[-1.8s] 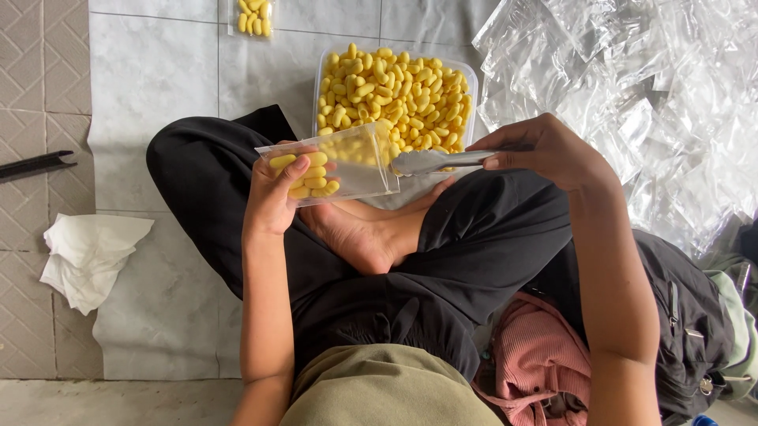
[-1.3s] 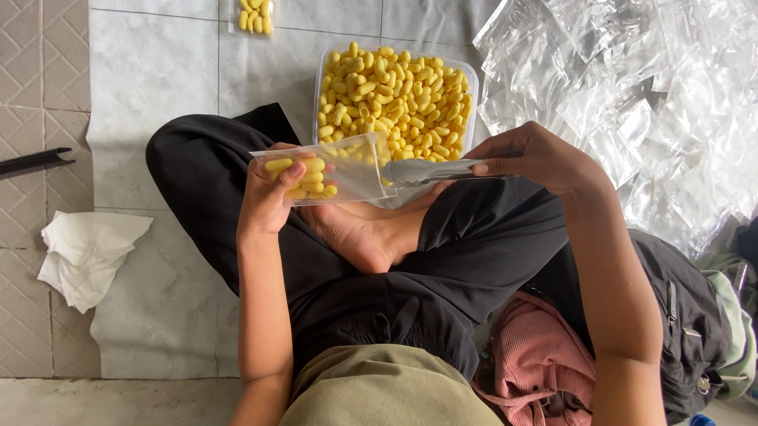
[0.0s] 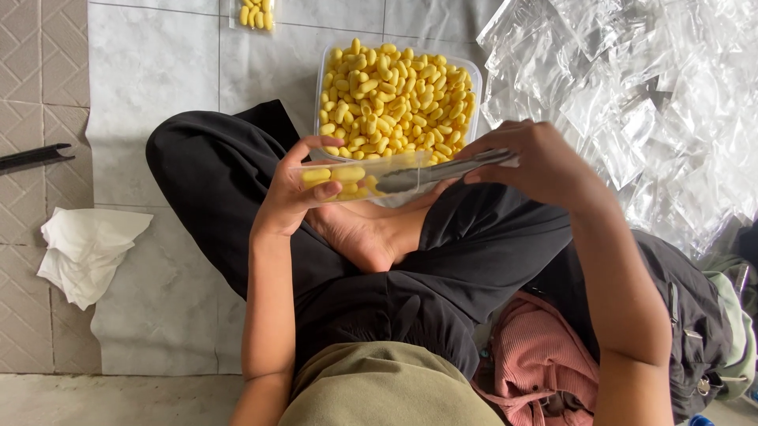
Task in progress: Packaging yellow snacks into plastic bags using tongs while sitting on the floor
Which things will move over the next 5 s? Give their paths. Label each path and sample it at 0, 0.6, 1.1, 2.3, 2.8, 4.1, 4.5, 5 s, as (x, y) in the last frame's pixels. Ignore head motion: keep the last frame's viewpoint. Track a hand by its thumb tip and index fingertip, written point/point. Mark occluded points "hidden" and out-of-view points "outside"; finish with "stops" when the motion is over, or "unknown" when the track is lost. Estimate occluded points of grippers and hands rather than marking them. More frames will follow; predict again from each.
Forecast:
clear plastic bag of yellow snacks: (355, 179) (356, 146) (354, 131) (302, 120) (299, 119) (308, 123) (300, 123) (313, 125)
metal tongs: (445, 170) (459, 145) (444, 140) (479, 130) (452, 146) (450, 138) (456, 132) (449, 144)
left hand: (341, 189)/(337, 144) (314, 162)/(338, 127) (358, 158)/(334, 122) (304, 143)/(283, 122) (300, 142)/(277, 122) (308, 142)/(285, 119) (301, 142)/(277, 120) (315, 144)/(288, 120)
right hand: (470, 179)/(462, 157) (485, 151)/(475, 134) (466, 146)/(460, 129) (496, 152)/(499, 121) (464, 157)/(469, 140) (459, 157)/(469, 135) (467, 148)/(476, 126) (470, 158)/(474, 136)

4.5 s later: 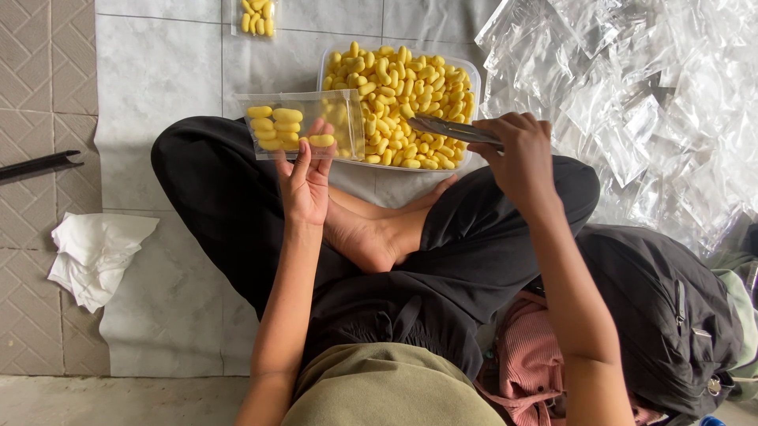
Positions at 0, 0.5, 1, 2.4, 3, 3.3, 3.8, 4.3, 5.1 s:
clear plastic bag of yellow snacks: (301, 125) (313, 128) (316, 130) (318, 128) (318, 129) (338, 129) (350, 135) (335, 142) (301, 135)
metal tongs: (455, 131) (447, 143) (448, 143) (435, 147) (449, 146) (439, 151) (431, 154) (425, 156) (430, 132)
left hand: (302, 144)/(279, 123) (316, 146)/(289, 123) (320, 147)/(291, 123) (323, 147)/(297, 121) (323, 147)/(299, 123) (338, 152)/(308, 124) (343, 151)/(317, 124) (333, 153)/(318, 139) (305, 145)/(300, 135)
right hand: (467, 147)/(475, 125) (467, 157)/(471, 135) (468, 157)/(473, 135) (446, 165)/(458, 135) (468, 158)/(472, 136) (455, 164)/(462, 147) (450, 167)/(454, 144) (443, 174)/(446, 143) (440, 154)/(449, 135)

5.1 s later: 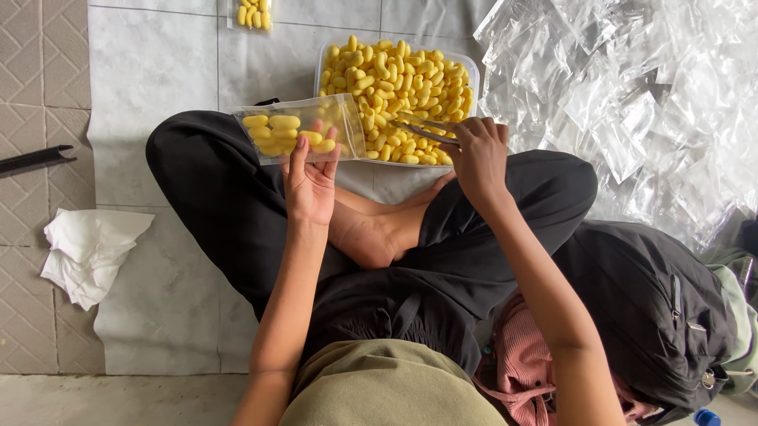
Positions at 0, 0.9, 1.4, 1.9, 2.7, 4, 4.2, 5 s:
clear plastic bag of yellow snacks: (300, 130) (317, 132) (328, 130) (327, 133) (321, 133) (337, 134) (349, 134) (351, 135)
metal tongs: (429, 128) (446, 147) (450, 145) (428, 138) (435, 157) (427, 156) (422, 154) (430, 154)
left hand: (303, 140)/(298, 129) (322, 140)/(305, 126) (331, 138)/(312, 122) (328, 138)/(318, 134) (325, 142)/(308, 135) (337, 143)/(314, 128) (347, 144)/(325, 128) (351, 143)/(331, 128)
right hand: (439, 149)/(448, 131) (461, 153)/(463, 135) (463, 151)/(468, 132) (447, 160)/(456, 129) (452, 182)/(465, 155) (446, 177)/(450, 150) (438, 171)/(444, 148) (446, 173)/(458, 148)

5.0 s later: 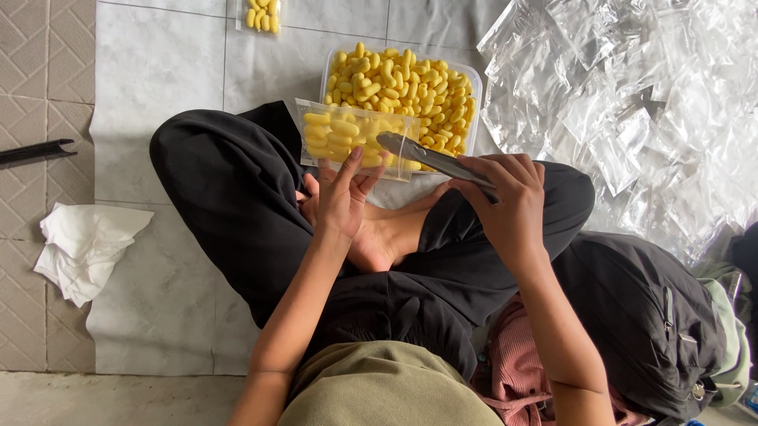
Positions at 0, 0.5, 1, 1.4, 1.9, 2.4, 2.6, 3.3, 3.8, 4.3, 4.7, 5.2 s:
clear plastic bag of yellow snacks: (356, 140) (353, 139) (316, 135) (297, 132) (308, 131) (319, 133) (330, 135) (334, 137) (354, 145) stops
metal tongs: (436, 161) (435, 163) (469, 145) (442, 146) (477, 149) (467, 148) (460, 152) (440, 154) (429, 158) (416, 159) (429, 159) (440, 163)
left hand: (357, 148)/(337, 132) (354, 153)/(346, 140) (311, 141)/(314, 132) (297, 139)/(296, 126) (313, 139)/(300, 123) (329, 141)/(315, 123) (338, 142)/(321, 124) (343, 147)/(326, 132) (366, 152)/(346, 134) (353, 153)/(341, 140) (354, 150)/(347, 135) (353, 149)/(345, 133)
right hand: (451, 180)/(464, 156) (451, 181)/(463, 159) (479, 169)/(498, 146) (449, 163)/(461, 145) (492, 163)/(499, 147) (479, 164)/(487, 148) (475, 166)/(483, 149) (451, 174)/(461, 160) (441, 177)/(450, 160) (429, 175)/(439, 151) (446, 177)/(455, 154) (457, 181)/(468, 156)

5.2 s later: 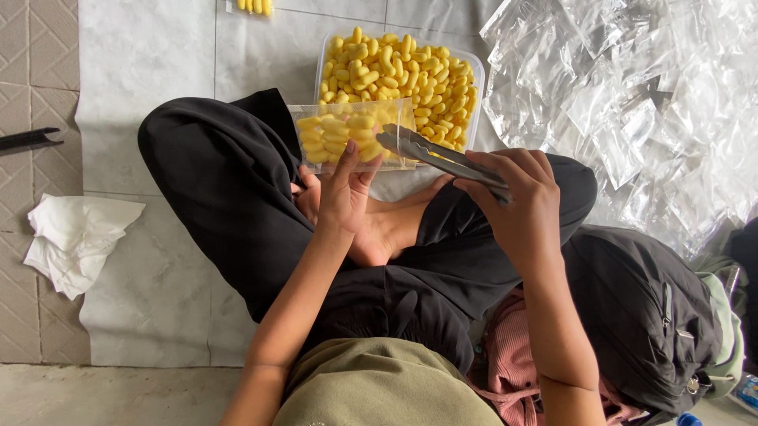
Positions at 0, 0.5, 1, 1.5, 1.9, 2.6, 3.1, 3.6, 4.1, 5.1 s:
clear plastic bag of yellow snacks: (353, 135) (359, 141) (360, 142) (328, 128) (326, 126) (328, 129) (336, 130) (344, 133) (354, 132) (366, 135)
metal tongs: (441, 157) (450, 168) (454, 169) (475, 134) (460, 122) (469, 153) (465, 155) (465, 162) (464, 164) (454, 159)
left hand: (350, 141)/(342, 123) (358, 146)/(345, 126) (359, 145)/(351, 125) (324, 134)/(325, 115) (322, 134)/(324, 113) (337, 138)/(324, 113) (330, 137)/(340, 116) (330, 133)/(360, 122) (346, 138)/(352, 116) (360, 144)/(362, 123)
right hand: (458, 177)/(470, 150) (465, 179)/(470, 159) (472, 185)/(475, 164) (488, 160)/(502, 133) (472, 143)/(482, 122) (485, 166)/(491, 146) (486, 169)/(491, 151) (491, 169)/(493, 154) (482, 176)/(486, 158) (475, 170)/(476, 145)

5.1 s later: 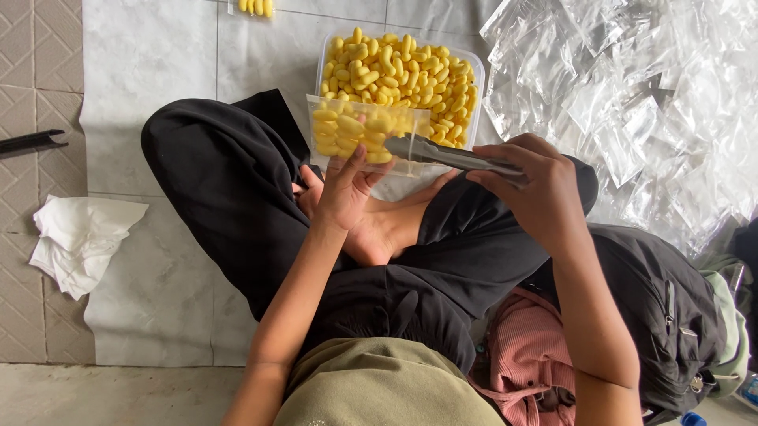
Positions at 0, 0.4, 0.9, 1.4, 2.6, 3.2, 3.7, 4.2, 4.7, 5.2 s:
clear plastic bag of yellow snacks: (366, 135) (364, 136) (320, 123) (324, 124) (328, 127) (347, 131) (349, 127) (350, 125) (336, 124) (304, 120)
metal tongs: (452, 157) (454, 153) (501, 132) (485, 143) (477, 143) (477, 141) (452, 141) (464, 134) (454, 135) (437, 124)
left hand: (360, 144)/(362, 123) (371, 151)/(359, 123) (329, 136)/(321, 111) (331, 136)/(324, 113) (339, 148)/(323, 108) (357, 150)/(352, 120) (355, 147)/(344, 125) (357, 150)/(356, 137) (343, 144)/(344, 131) (315, 133)/(312, 119)
right hand: (473, 169)/(475, 144) (473, 165)/(476, 145) (514, 154)/(532, 129) (496, 155)/(505, 137) (500, 158)/(498, 129) (500, 153)/(496, 127) (468, 156)/(472, 136) (477, 154)/(488, 127) (457, 152)/(470, 132) (444, 144)/(455, 123)

